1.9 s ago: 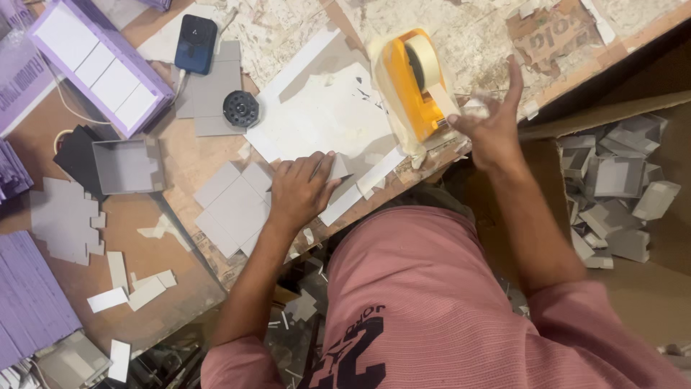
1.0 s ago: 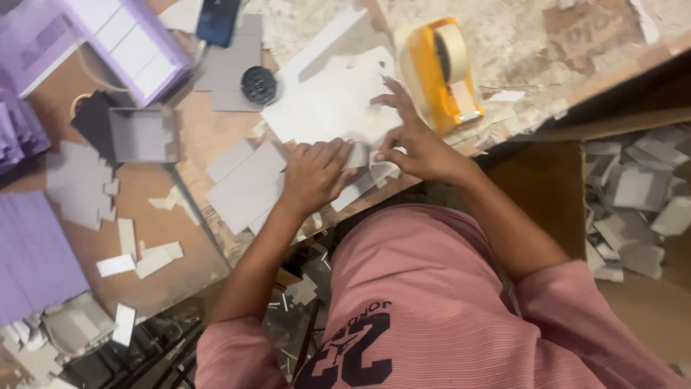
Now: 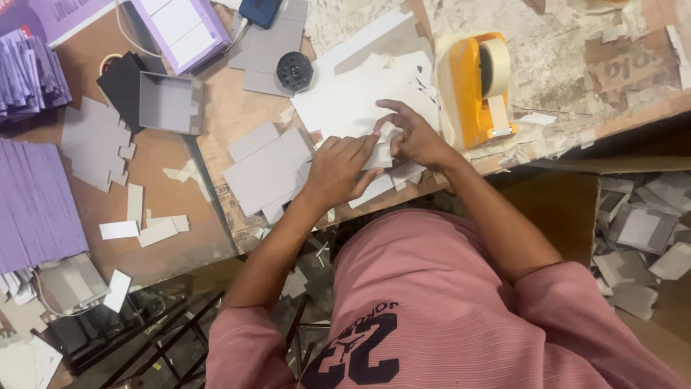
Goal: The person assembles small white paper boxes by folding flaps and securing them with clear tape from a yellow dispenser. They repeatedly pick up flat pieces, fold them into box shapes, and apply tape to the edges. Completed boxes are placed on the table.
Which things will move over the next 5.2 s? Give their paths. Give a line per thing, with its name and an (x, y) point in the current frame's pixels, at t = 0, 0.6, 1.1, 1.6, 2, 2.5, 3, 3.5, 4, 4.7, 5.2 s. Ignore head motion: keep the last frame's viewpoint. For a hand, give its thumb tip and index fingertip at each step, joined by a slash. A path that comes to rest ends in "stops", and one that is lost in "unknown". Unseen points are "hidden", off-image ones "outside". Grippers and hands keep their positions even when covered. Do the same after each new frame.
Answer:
small grey cardboard box: (380, 151) (375, 134) (395, 158) (402, 154) (402, 155) (402, 157) (403, 156) (378, 138) (396, 146) stops
left hand: (380, 172)/(376, 130) (374, 124)/(358, 99) (395, 188)/(406, 143) (402, 176)/(413, 139) (401, 175)/(411, 140) (400, 175)/(411, 139) (404, 176)/(413, 141) (376, 192)/(386, 180) (384, 159)/(397, 126) stops
right hand: (385, 152)/(375, 104) (374, 216)/(382, 169) (411, 171)/(407, 173) (408, 153)/(404, 144) (430, 157)/(449, 124) (406, 154)/(421, 136) (409, 157)/(404, 155) (405, 156)/(414, 116) (497, 130)/(518, 116) (506, 150)/(506, 151) (489, 128)/(528, 89)

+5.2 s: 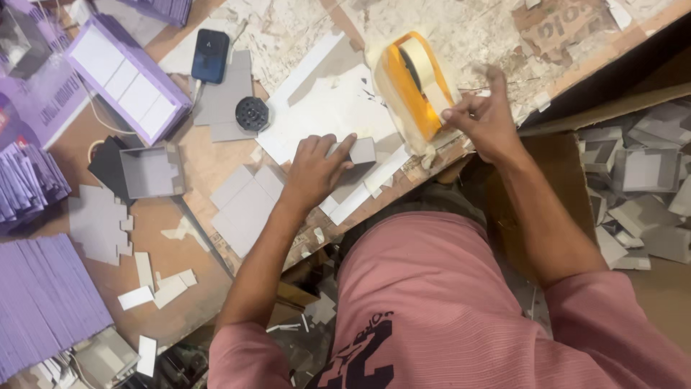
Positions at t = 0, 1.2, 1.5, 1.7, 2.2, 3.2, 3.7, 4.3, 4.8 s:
small grey cardboard box: (361, 152) (359, 149) (359, 151) (361, 151) (362, 151) (367, 152) (329, 138) (358, 162) (357, 163)
strip of tape: hidden (475, 124) (500, 119) (440, 121) (375, 127) (379, 146) hidden hidden hidden
left hand: (351, 166)/(353, 135) (350, 163)/(354, 131) (350, 165)/(354, 132) (351, 165)/(354, 132) (353, 167)/(356, 134) (354, 167)/(356, 136) (350, 143)/(303, 124) (355, 181)/(362, 145) (352, 176)/(363, 147)
right hand: (448, 114)/(475, 70) (471, 141)/(482, 107) (498, 127)/(519, 86) (424, 157)/(422, 122) (376, 144)/(376, 103) (384, 150)/(375, 120) (367, 190)/(371, 147) (372, 168)/(372, 137) (382, 166)/(380, 141)

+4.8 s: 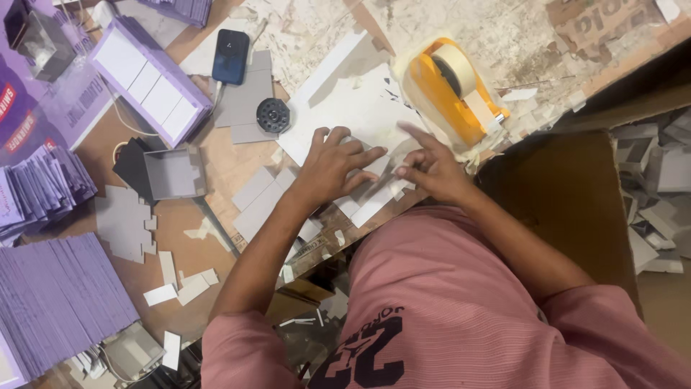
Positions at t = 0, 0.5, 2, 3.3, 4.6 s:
grey cardboard box blank: (266, 206) (266, 206) (266, 206) (268, 204) (298, 174)
left hand: (372, 178)/(384, 149) (374, 178)/(384, 149) (380, 178)/(376, 143) (252, 203)/(230, 213) (293, 178)/(279, 157)
right hand: (402, 168)/(401, 141) (384, 169)/(388, 136) (477, 126)/(490, 109) (562, 152)/(581, 118) (340, 167)/(351, 122)

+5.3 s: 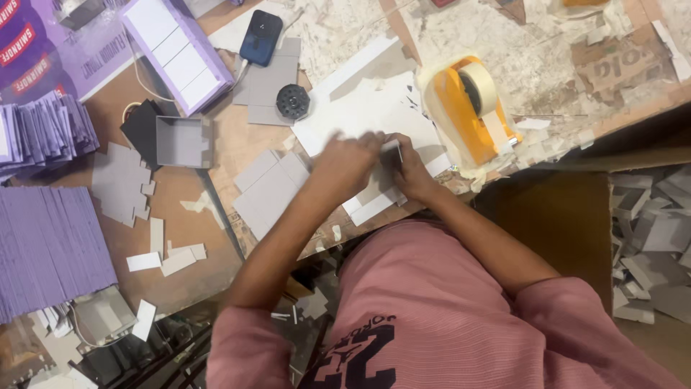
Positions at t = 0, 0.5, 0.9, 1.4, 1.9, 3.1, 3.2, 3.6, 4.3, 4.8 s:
grey cardboard box blank: (387, 160) (389, 161) (391, 159) (396, 161) (396, 162) (398, 163) (400, 166) (388, 167) (388, 161) (366, 163)
yellow tape dispenser: (473, 110) (473, 110) (464, 110) (482, 124) (468, 107) (476, 107) stops
strip of tape: hidden hidden hidden hidden (470, 132) (440, 168) (425, 154) (395, 141) (397, 141) hidden
left hand: (368, 166)/(380, 133) (389, 178)/(384, 136) (390, 175)/(382, 137) (389, 174)/(381, 137) (389, 173)/(381, 137) (393, 176)/(387, 139) (394, 177)/(390, 141) (394, 177)/(388, 144) (394, 179)/(382, 148) (367, 158)/(348, 129)
right hand: (396, 165)/(391, 138) (425, 170)/(428, 136) (501, 133)/(496, 142) (535, 154)/(543, 140) (473, 145)/(509, 116) (434, 185)/(455, 143) (420, 175)/(432, 129) (397, 160)/(393, 107) (397, 161)/(395, 126) (391, 172)/(400, 142)

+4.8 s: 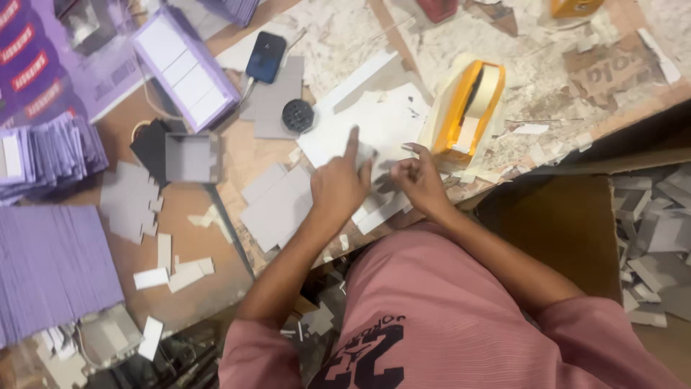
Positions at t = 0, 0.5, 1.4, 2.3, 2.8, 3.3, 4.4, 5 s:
grey cardboard box blank: (369, 164) (374, 174) (371, 176) (374, 174) (372, 172) (368, 175) (377, 179) (382, 179)
left hand: (368, 163)/(350, 136) (376, 181)/(362, 147) (378, 195)/(379, 161) (382, 189)/(379, 157) (378, 189)/(381, 154) (380, 194)/(376, 139) (358, 181)/(366, 160) (365, 181)/(370, 159)
right hand: (391, 178)/(400, 149) (391, 186)/(397, 164) (376, 179)/(377, 153) (396, 169)/(395, 156) (377, 171)/(377, 138) (385, 175)/(381, 175) (463, 139)/(459, 143) (464, 178)/(469, 173)

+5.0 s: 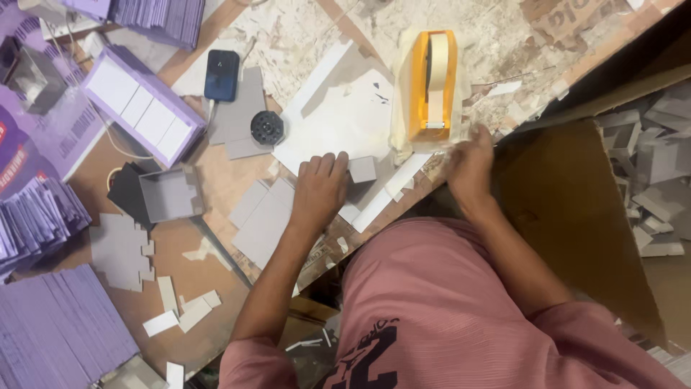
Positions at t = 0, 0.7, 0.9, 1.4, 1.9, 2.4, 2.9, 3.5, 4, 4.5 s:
grey cardboard box blank: (361, 172) (357, 175) (358, 176) (360, 175) (357, 176) (336, 173) (355, 182) stops
strip of tape: hidden (425, 134) (455, 153) (377, 153) (361, 160) hidden hidden hidden hidden hidden
left hand: (345, 178)/(344, 155) (341, 178)/(340, 157) (344, 181)/(343, 158) (369, 203)/(346, 160) (365, 192)/(348, 158) (343, 166)/(309, 151) (359, 197)/(353, 161) stops
right hand: (448, 151)/(452, 144) (422, 148)/(451, 120) (448, 163)/(464, 138) (374, 172)/(379, 116) (361, 173)/(363, 135) (373, 183)/(379, 137) (372, 189)/(368, 151) (382, 184)/(374, 170) (359, 180)/(364, 165) (377, 181)/(370, 182)

